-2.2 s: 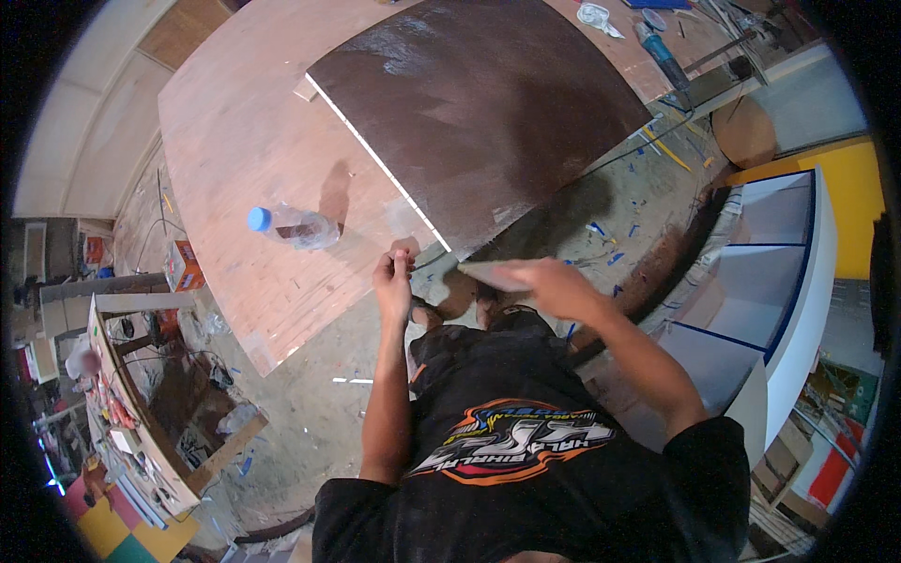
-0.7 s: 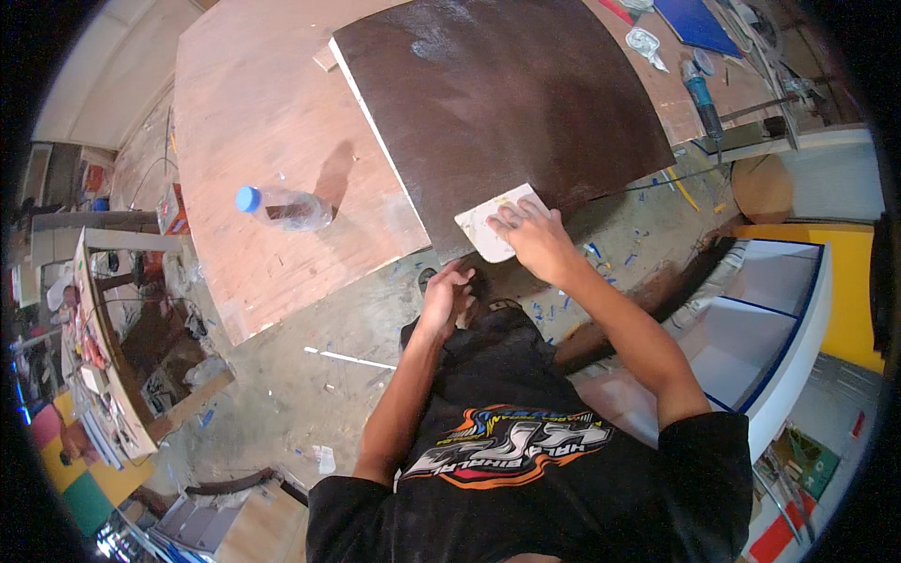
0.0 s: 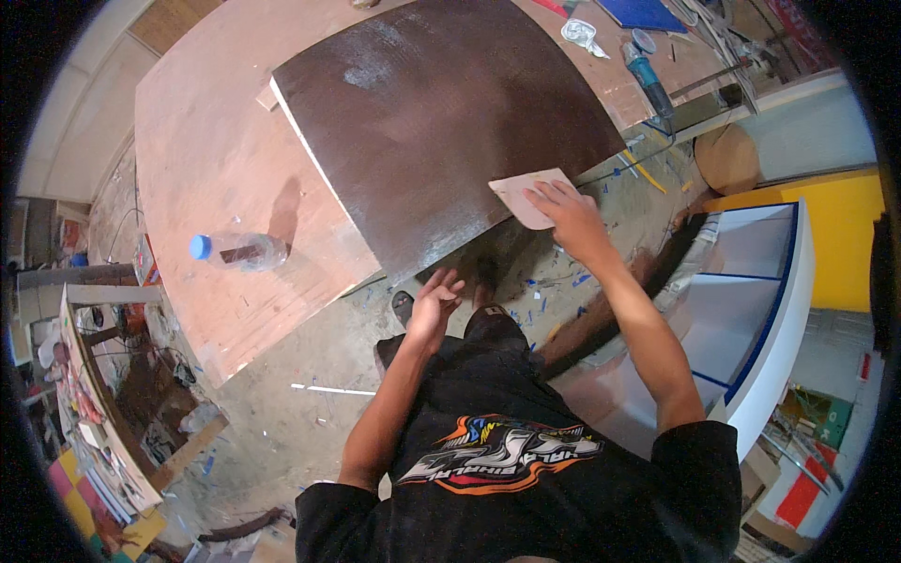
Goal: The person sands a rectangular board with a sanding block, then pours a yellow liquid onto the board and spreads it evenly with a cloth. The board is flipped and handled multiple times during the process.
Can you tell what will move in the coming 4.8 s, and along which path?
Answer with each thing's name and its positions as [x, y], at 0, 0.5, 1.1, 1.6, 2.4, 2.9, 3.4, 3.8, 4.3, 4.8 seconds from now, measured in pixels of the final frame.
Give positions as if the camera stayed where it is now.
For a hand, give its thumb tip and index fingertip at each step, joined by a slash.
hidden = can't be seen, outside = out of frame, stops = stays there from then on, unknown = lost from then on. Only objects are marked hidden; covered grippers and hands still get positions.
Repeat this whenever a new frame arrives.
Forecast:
white plastic glue spreader: [534, 197] [519, 188] [558, 225] [509, 115] [379, 43] [376, 40] [412, 90] [469, 165] [540, 229] [555, 133]
left hand: [450, 293]/[443, 268] [471, 260]/[468, 241] [469, 256]/[469, 240] [484, 248]/[480, 237] [500, 253]/[504, 244] [497, 252]/[500, 241] [481, 263]/[475, 247] [455, 270]/[449, 262] [454, 260]/[454, 251] [475, 256]/[475, 244]
right hand: [553, 217]/[527, 194] [540, 202]/[513, 186] [579, 234]/[562, 220] [526, 128]/[506, 111] [401, 37]/[384, 39] [399, 36]/[380, 38] [435, 85]/[425, 88] [481, 165]/[475, 168] [561, 244]/[548, 228] [565, 146]/[554, 138]

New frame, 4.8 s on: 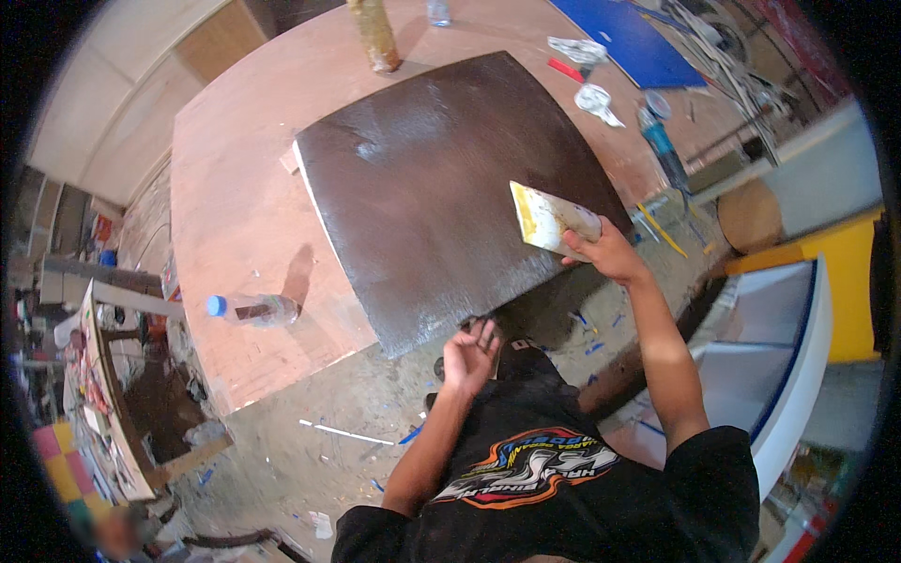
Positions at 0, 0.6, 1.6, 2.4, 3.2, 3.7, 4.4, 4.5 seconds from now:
white plastic glue spreader: [553, 221] [442, 84] [508, 201] [219, 310] [313, 73] outside outside outside
left hand: [471, 337]/[473, 324] [506, 334]/[494, 319] [510, 331]/[492, 314] [433, 368]/[427, 357] [395, 430]/[391, 420] [400, 424]/[399, 411] [465, 453]/[456, 455] [468, 456]/[459, 457]
right hand: [562, 236]/[554, 225] [451, 83]/[440, 82] [531, 203]/[511, 199] [269, 288]/[216, 298] [219, 248]/[190, 256] outside outside outside

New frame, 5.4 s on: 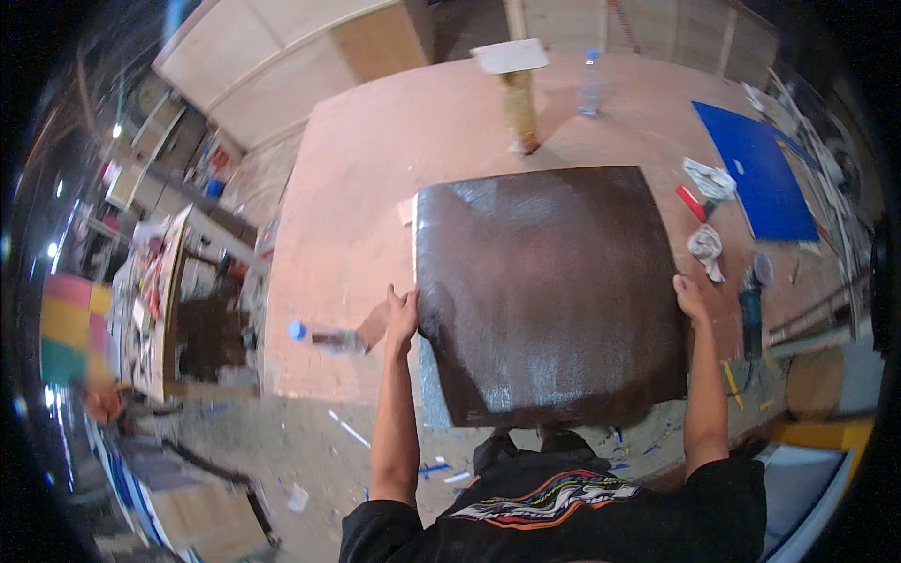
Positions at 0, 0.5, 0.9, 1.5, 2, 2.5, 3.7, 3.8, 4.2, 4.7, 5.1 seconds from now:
dark brown laminate sheet: [549, 293] [568, 313] [614, 338] [779, 448] [787, 513] [770, 557] outside outside outside hidden hidden
left hand: [412, 291]/[388, 285] [413, 273]/[405, 265] [440, 258]/[437, 230] [756, 289]/[747, 235] [856, 356]/[852, 333] unknown
right hand: [672, 273]/[672, 277] [680, 276]/[683, 295] [722, 317]/[715, 338] unknown

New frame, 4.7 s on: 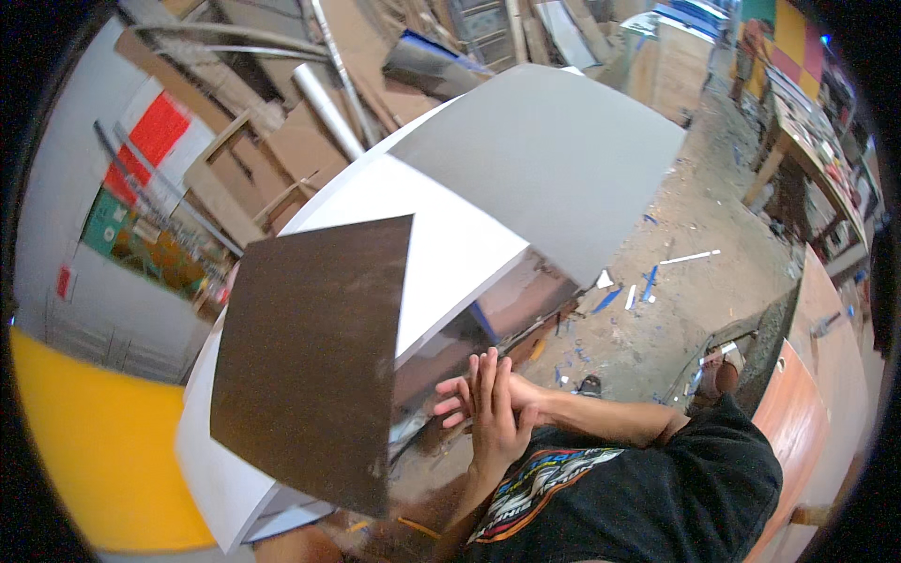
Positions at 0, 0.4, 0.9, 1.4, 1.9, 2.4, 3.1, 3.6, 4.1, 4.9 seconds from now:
grey laminate sheet: [549, 162] [549, 162] [595, 139] [727, 123] [774, 162] [770, 152] [762, 178] [795, 223] [816, 392] [754, 461]
left hand: [534, 405]/[498, 362] [648, 351]/[644, 311] [617, 176]/[613, 151] [585, 68]/[569, 82] [693, 89]/[691, 97] [696, 97]/[689, 102] [695, 120]/[693, 131] [744, 146]/[744, 155] [818, 316]/[831, 306] [780, 383]/[788, 378]
right hand: [481, 355]/[442, 386] [660, 211]/[639, 211] [660, 145]/[655, 144] [786, 145]/[782, 144] [836, 212]/[834, 210] [807, 231]/[808, 233] [786, 219]/[785, 238] [790, 270]/[787, 285] [732, 520]/[718, 544] [677, 547]/outside

